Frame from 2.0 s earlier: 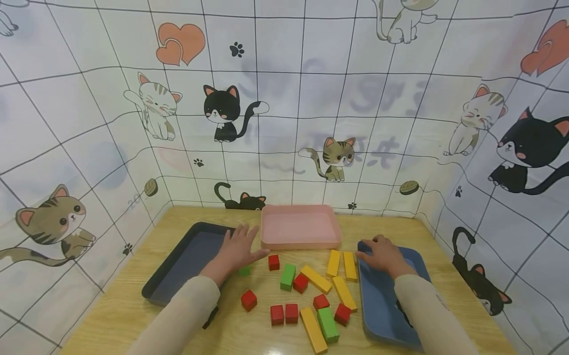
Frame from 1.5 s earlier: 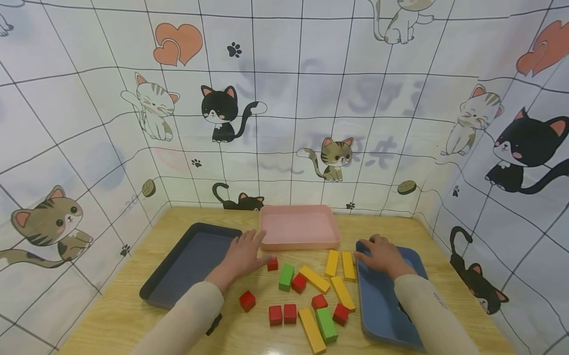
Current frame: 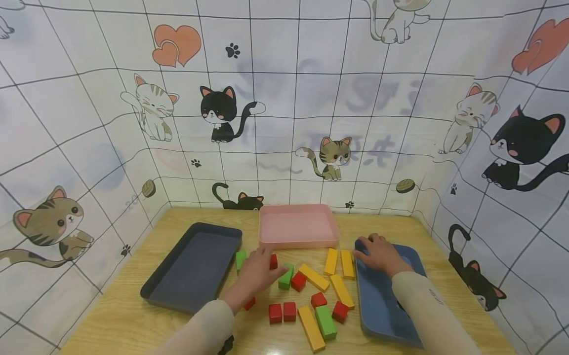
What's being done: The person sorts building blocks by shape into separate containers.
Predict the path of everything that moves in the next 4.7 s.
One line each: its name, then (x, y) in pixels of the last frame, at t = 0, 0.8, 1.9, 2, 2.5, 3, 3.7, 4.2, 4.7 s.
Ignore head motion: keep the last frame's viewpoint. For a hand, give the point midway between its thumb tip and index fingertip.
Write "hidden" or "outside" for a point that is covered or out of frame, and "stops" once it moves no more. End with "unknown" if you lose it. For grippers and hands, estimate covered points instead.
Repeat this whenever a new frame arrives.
green rectangular block: (285, 278) (285, 278) (285, 274) (284, 273) (283, 273) (281, 270) (276, 254) (274, 239) (272, 230)
left hand: (286, 258) (289, 274) (284, 279) (284, 279) (281, 279) (280, 276) (279, 259) (276, 245) (273, 236)

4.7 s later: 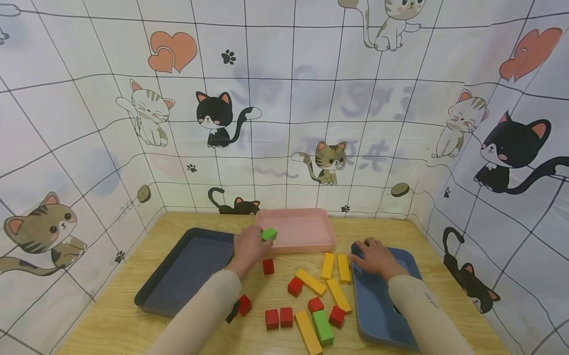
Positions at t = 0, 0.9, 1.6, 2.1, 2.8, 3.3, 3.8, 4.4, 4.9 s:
green rectangular block: (269, 235) (274, 224) (275, 225) (275, 233) hidden hidden hidden (272, 235) (272, 235)
left hand: (270, 240) (276, 228) (277, 229) (275, 228) (280, 222) (287, 225) (298, 234) (316, 256) (329, 289)

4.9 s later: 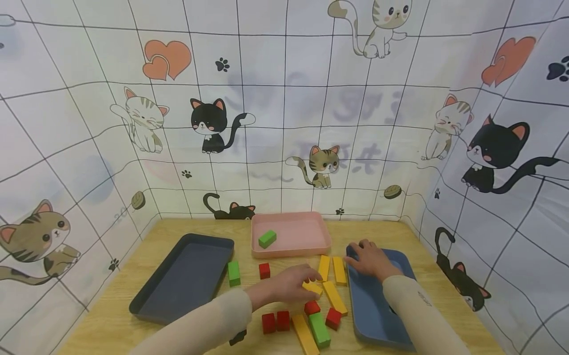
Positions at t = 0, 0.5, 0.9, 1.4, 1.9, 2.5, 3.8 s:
green arched block: (320, 330) (320, 330) (320, 330) (320, 330) (320, 330) (320, 329) (315, 302)
red cube: (312, 308) (312, 308) (312, 308) hidden hidden (307, 290) hidden
left hand: (324, 291) (328, 318) (327, 320) (327, 319) (326, 324) (320, 325) (314, 301)

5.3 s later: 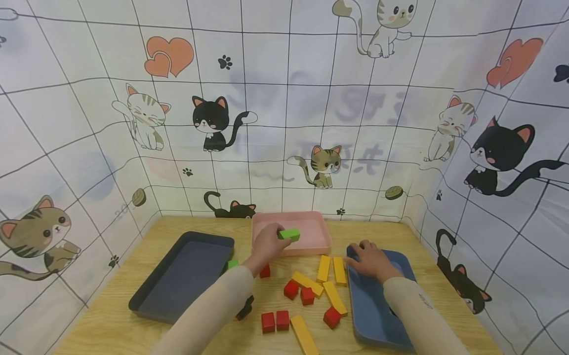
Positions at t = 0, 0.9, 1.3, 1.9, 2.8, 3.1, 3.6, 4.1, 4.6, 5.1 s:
left hand: (291, 238) (286, 234) (284, 231) (276, 226) (255, 226) (252, 230) (247, 245) (249, 255) (240, 266) (237, 273)

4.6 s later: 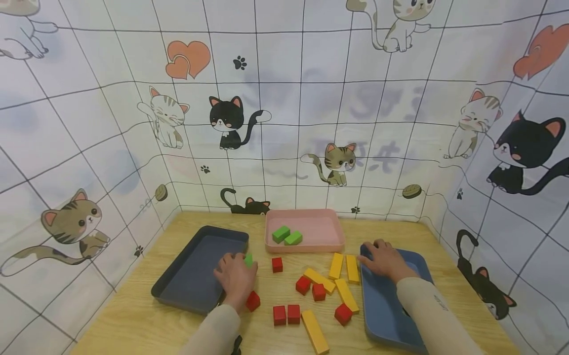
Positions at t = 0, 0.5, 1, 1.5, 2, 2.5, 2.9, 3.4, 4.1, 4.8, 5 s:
green block: (248, 260) (248, 261) (256, 262) (255, 261) (257, 261) (259, 261) (257, 252) (257, 239) (280, 227) (303, 222) (309, 224)
left hand: (253, 260) (251, 268) (259, 267) (260, 270) (259, 273) (262, 270) (259, 256) (260, 242) (287, 230) (308, 227) (312, 228)

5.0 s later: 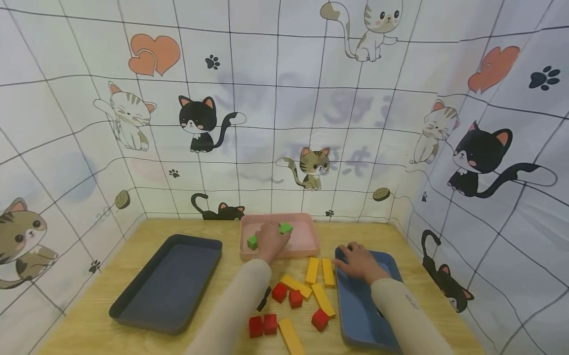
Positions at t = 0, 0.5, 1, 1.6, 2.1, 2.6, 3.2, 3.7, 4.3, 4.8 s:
green block: (285, 229) (291, 243) stops
left hand: (288, 232) (290, 230) (289, 226) (280, 224) (275, 226) (259, 237) (254, 255) (254, 264) (256, 269) (256, 273)

